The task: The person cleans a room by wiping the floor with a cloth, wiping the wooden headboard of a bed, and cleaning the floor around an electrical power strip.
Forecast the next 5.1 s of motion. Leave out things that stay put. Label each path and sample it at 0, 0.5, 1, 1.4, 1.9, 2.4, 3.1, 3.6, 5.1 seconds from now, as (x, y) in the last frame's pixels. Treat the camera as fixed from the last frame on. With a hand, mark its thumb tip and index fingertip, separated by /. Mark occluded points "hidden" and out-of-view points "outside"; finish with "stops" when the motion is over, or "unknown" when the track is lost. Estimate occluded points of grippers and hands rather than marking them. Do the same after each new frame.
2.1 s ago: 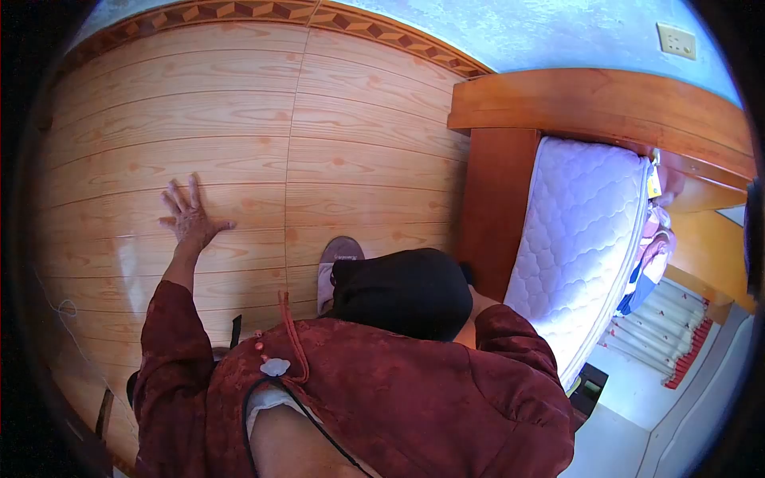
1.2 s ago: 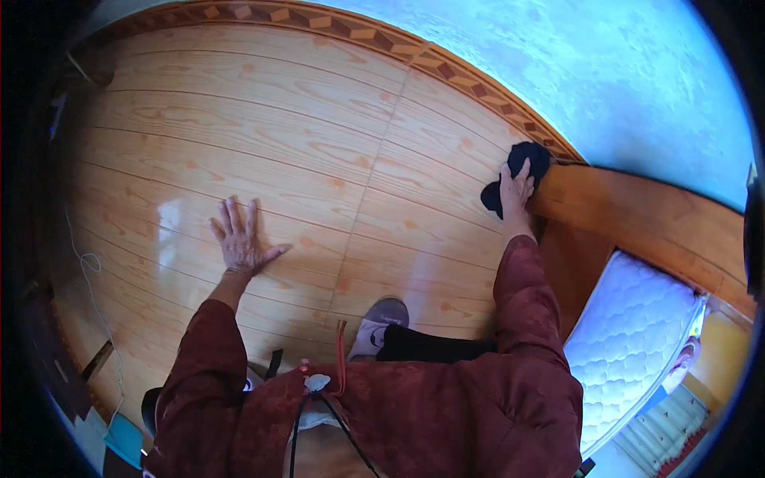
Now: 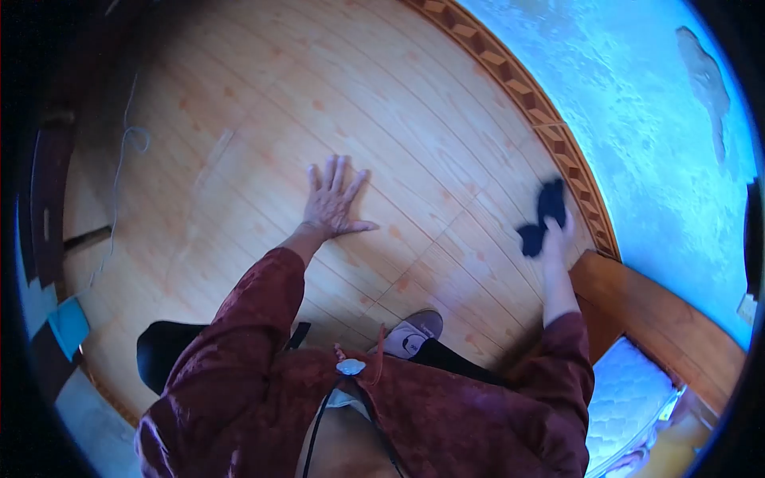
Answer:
black cleaning cloth: (544, 215) (549, 260) (359, 151) (496, 188) (532, 273) (309, 176) (315, 184) (444, 155) (471, 144)
left hand: (374, 227)/(364, 169) (374, 228)/(367, 169) (363, 220)/(346, 171) (375, 227)/(349, 163) (372, 227)/(346, 165) (295, 202)/(281, 176) (330, 187)/(323, 147) (442, 213)/(461, 187) (468, 189)/(492, 179)
right hand: (547, 219)/(561, 205) (534, 263)/(552, 259) (344, 172)/(347, 145) (511, 193)/(504, 177) (515, 274)/(537, 266) (301, 207)/(299, 181) (434, 176)/(455, 162) (445, 215)/(469, 199) (444, 216)/(468, 198)

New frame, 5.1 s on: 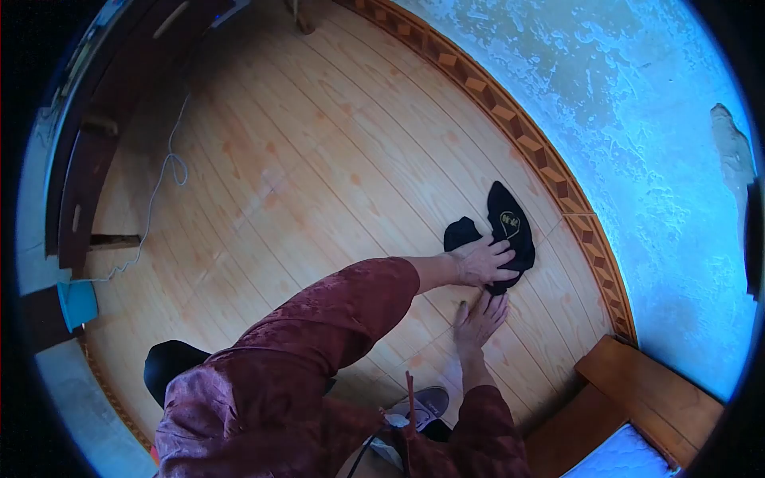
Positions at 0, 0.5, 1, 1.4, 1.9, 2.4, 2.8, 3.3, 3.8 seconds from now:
black cleaning cloth: (500, 234) (427, 88) (198, 146) (235, 158) (378, 201) (210, 143) (155, 223) (277, 257) (202, 235)
left hand: (491, 279)/(516, 272) (424, 98)/(431, 83) (202, 161)/(188, 168) (255, 165)/(242, 154) (381, 237)/(390, 225) (208, 161)/(198, 152) (159, 231)/(153, 232) (290, 303)/(292, 284) (200, 259)/(190, 242)

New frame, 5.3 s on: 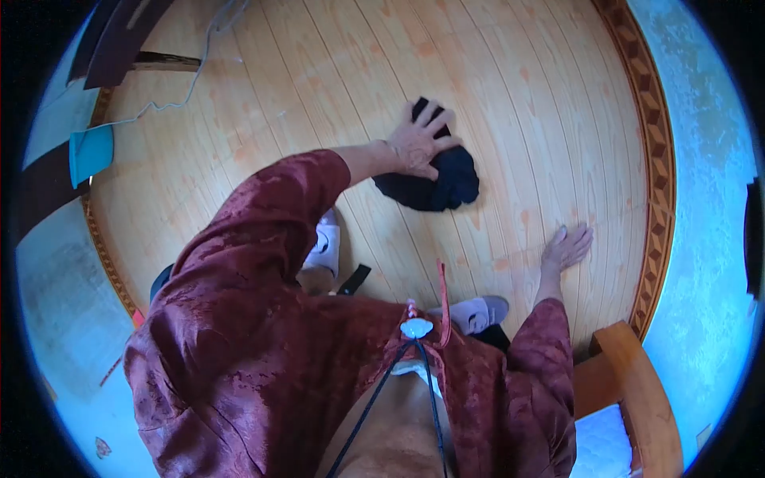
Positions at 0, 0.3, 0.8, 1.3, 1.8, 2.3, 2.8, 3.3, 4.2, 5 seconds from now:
black cleaning cloth: (435, 173) (427, 231) (337, 116) (415, 110) (444, 151) (242, 137) (527, 163) outside (571, 147) outside
left hand: (429, 169)/(462, 138) (431, 252)/(455, 255) (320, 127)/(334, 109) (415, 120)/(420, 97) (441, 163)/(463, 142) (230, 124)/(222, 127) (531, 202)/(544, 194) (425, 8)/outside (563, 199)/(590, 196) (396, 6)/outside

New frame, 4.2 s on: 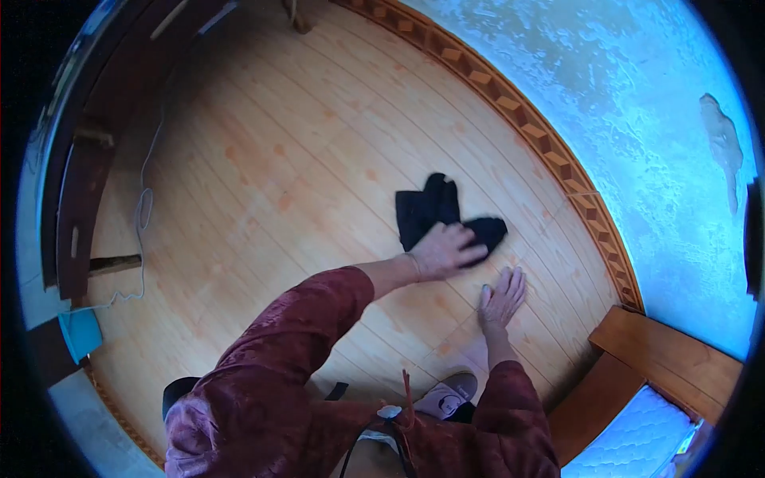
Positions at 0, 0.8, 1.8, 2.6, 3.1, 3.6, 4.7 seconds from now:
black cleaning cloth: (442, 219) (242, 165) hidden hidden hidden hidden hidden
left hand: (460, 270)/(483, 252) (252, 169)/(236, 153) unknown

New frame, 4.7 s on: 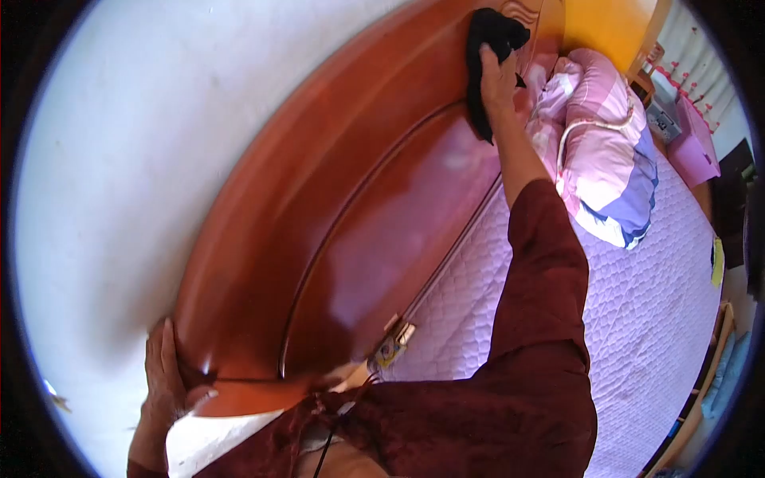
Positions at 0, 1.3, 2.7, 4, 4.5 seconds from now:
black cleaning cloth: (490, 62) (473, 207) (384, 330) (361, 367) (350, 374)
left hand: (218, 395)/(165, 325) (225, 400)/(169, 324) (221, 413)/(176, 338) (208, 415)/(174, 345) (227, 411)/(185, 351)
right hand: (483, 47)/(492, 38) (484, 188)/(486, 185) (391, 321)/(412, 314) (352, 371)/(370, 362) (347, 371)/(368, 363)

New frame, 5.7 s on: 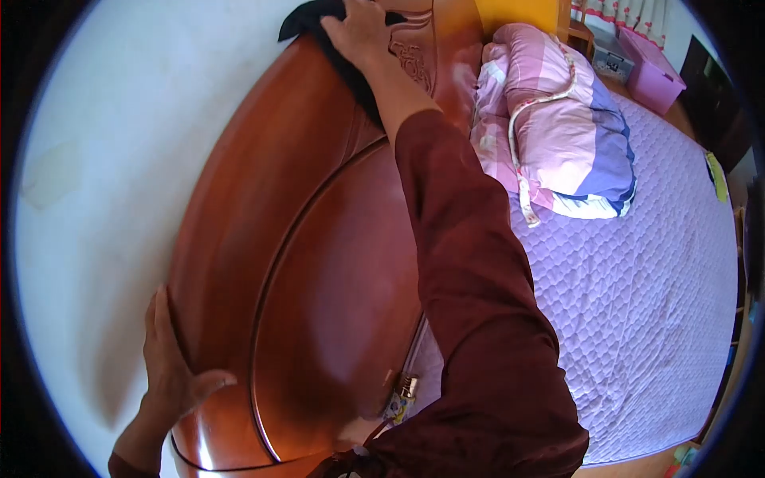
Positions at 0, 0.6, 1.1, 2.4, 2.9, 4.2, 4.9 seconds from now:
black cleaning cloth: (335, 42) (463, 154) (446, 206) (453, 127) (371, 173) (283, 277) (377, 181)
left hand: (235, 380)/(156, 287) (233, 375)/(155, 289) (234, 372)/(157, 287) (233, 375)/(156, 289) (231, 374)/(157, 287) (237, 372)/(160, 283) (229, 365)/(165, 292)
right hand: (325, 17)/outside (466, 138)/(466, 141) (445, 180)/(446, 173) (450, 112)/(450, 110) (365, 186)/(372, 159) (271, 335)/(247, 303) (353, 179)/(354, 149)

